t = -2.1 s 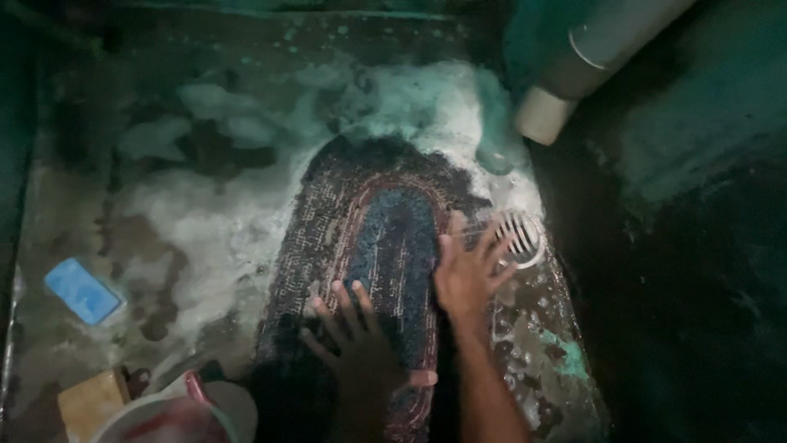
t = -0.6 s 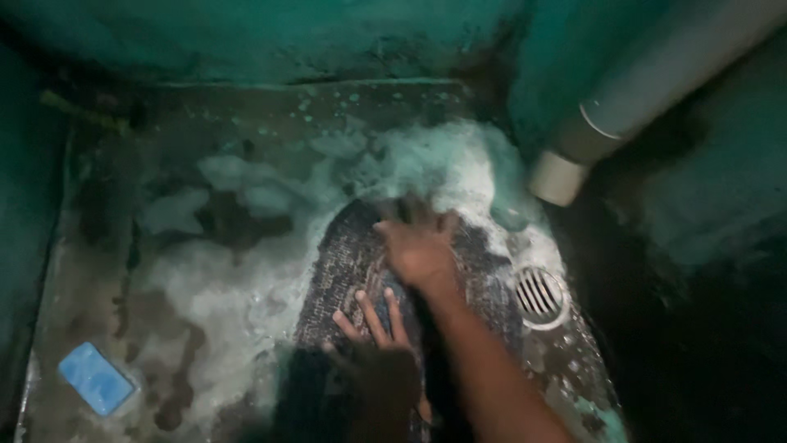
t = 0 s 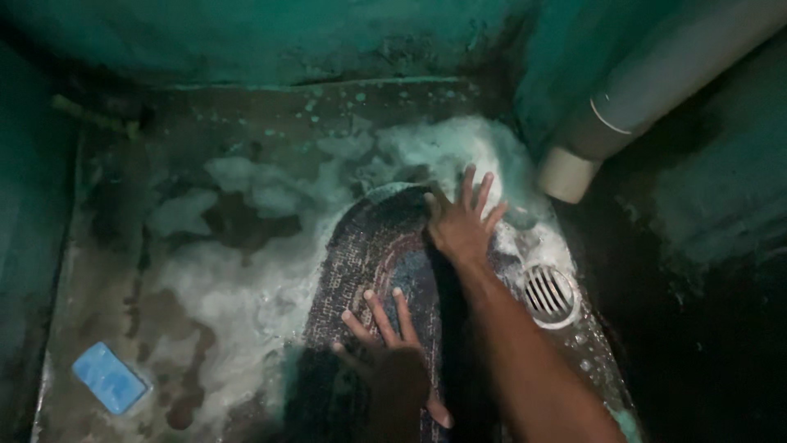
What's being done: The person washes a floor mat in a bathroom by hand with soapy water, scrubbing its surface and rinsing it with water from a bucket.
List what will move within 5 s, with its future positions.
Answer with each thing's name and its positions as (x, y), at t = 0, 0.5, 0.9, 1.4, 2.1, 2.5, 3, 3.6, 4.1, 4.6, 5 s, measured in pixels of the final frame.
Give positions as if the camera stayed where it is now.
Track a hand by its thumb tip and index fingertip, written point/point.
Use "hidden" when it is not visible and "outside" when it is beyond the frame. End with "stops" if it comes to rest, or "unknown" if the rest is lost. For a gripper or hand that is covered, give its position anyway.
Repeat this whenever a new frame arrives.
left hand: (410, 336)/(392, 295) (415, 343)/(394, 296) (452, 406)/(391, 307) (434, 383)/(391, 298) (445, 393)/(397, 301) (456, 397)/(393, 299) (449, 351)/(395, 290) (446, 405)/(407, 338) outside outside outside
right hand: (420, 199)/(425, 178) (412, 200)/(418, 180) (474, 219)/(483, 200) (451, 215)/(460, 196) (478, 274)/(481, 246) (463, 306)/(466, 271) (471, 330)/(479, 292) (515, 355)/(519, 321) outside outside outside

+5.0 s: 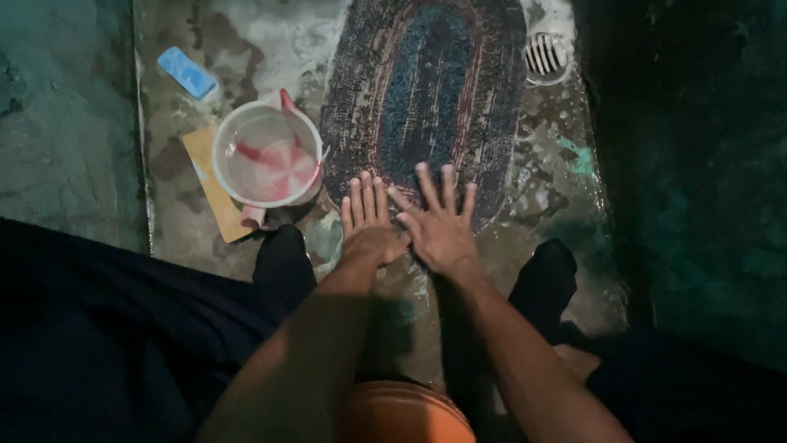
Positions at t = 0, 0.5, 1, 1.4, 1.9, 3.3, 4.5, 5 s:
left hand: (415, 226)/(375, 178) (410, 216)/(374, 169) (411, 223)/(366, 172) (404, 225)/(360, 173) (406, 224)/(361, 164) (410, 219)/(364, 166) (393, 152)/(372, 117) (414, 160)/(372, 116)
right hand: (402, 218)/(396, 190) (396, 204)/(392, 177) (414, 192)/(414, 159) (485, 176)/(501, 149) (480, 166)/(489, 138) (446, 171)/(456, 139) (391, 120)/(385, 88) (367, 119)/(367, 80)

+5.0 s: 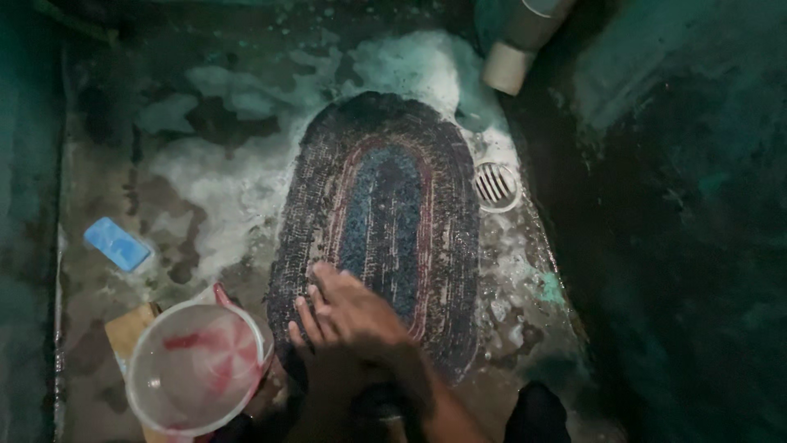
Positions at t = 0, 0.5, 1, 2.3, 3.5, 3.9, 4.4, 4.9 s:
left hand: (378, 327)/(327, 292) (391, 332)/(327, 288) (380, 306)/(325, 277) (360, 284)/(321, 269) (301, 308)/(321, 298) (363, 167)/(384, 187) (235, 323)/(246, 327) (209, 335)/(221, 335)
right hand: (319, 308)/(316, 267) (439, 208)/(460, 177) (340, 278)/(322, 246) (358, 157)/(367, 133) (245, 293)/(264, 296) (340, 341)/(339, 259) (420, 341)/(483, 303) (453, 337)/(371, 327)

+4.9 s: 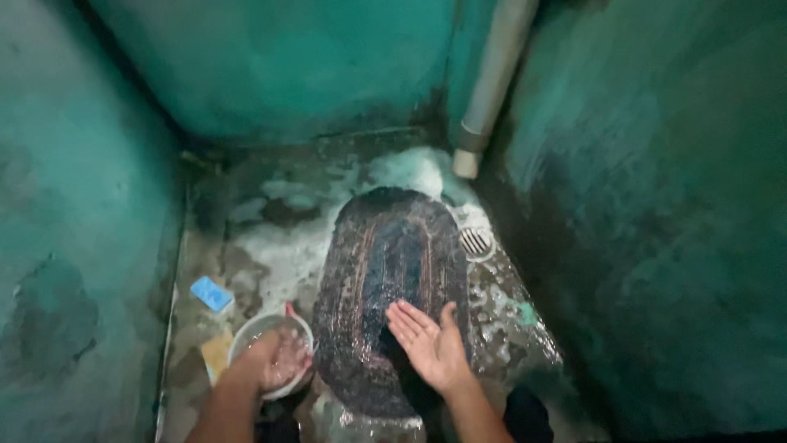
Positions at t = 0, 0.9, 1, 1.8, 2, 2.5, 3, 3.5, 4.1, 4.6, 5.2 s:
left hand: (296, 329)/(303, 329) (307, 284)/(311, 300) (304, 315)/(298, 325) (347, 282)/(353, 304) (417, 305)/(416, 299) (460, 286)/(435, 258) (344, 232)/(371, 244) (302, 321)/(297, 329) (299, 303)/(302, 309) (379, 264)/(401, 275) (303, 322)/(299, 331)
right hand: (454, 302)/(402, 304) (389, 309)/(390, 305) (377, 307)/(388, 287) (381, 312)/(367, 313) (386, 299)/(373, 296) (451, 268)/(415, 255) (375, 233)/(351, 251) (417, 281)/(430, 276) (403, 297)/(388, 295) (394, 290)/(379, 291) (413, 280)/(413, 278)

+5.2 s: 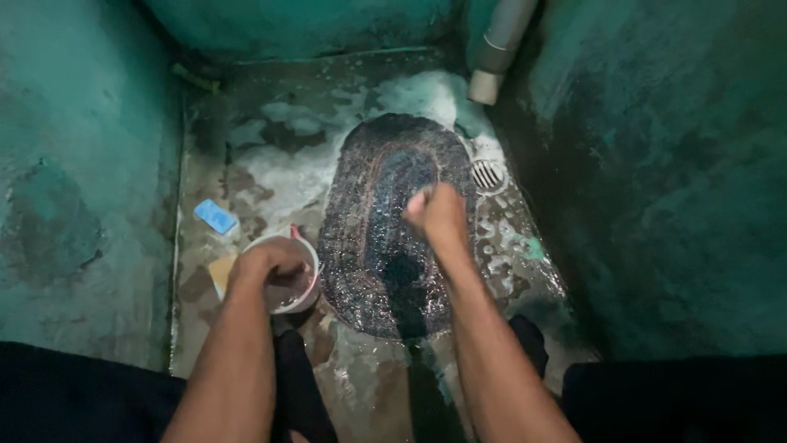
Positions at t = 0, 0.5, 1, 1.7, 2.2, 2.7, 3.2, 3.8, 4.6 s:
left hand: (298, 253)/(294, 263) (296, 251)/(313, 263) (407, 188)/(421, 200) (432, 75)/(458, 55) (380, 246)/(377, 241) (289, 264)/(294, 271) (288, 198)/(317, 206) (313, 135)/(329, 145) (321, 218)/(327, 231)
right hand: (412, 211)/(412, 209) (408, 169)/(402, 173) (392, 206)/(381, 211) (413, 93)/(425, 78) (399, 249)/(404, 252) (423, 239)/(407, 244) (412, 235)/(395, 237) (380, 183)/(374, 168) (447, 201)/(440, 218)

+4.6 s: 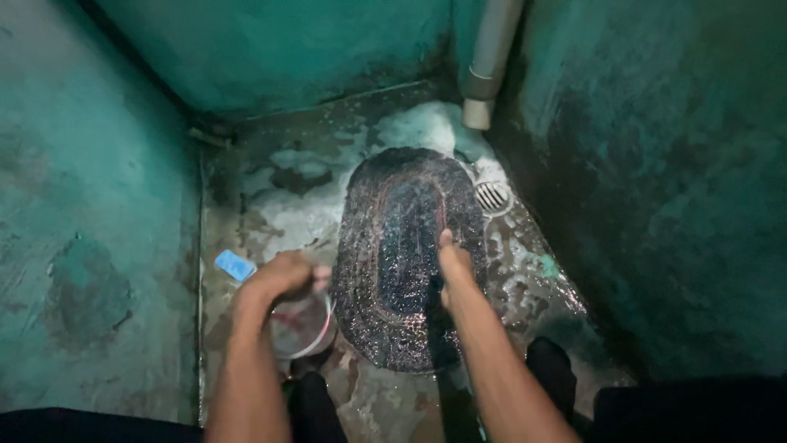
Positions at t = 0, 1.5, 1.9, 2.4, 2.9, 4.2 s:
left hand: (326, 261)/(333, 272) (422, 336)/(368, 286) (411, 306)/(371, 280) (398, 292)/(379, 282) (387, 295)/(375, 286) unknown
right hand: (446, 228)/(443, 245) (384, 264)/(381, 250) (384, 295)/(356, 281) (383, 279)/(365, 272) (377, 267)/(352, 261) (399, 156)/(403, 134)

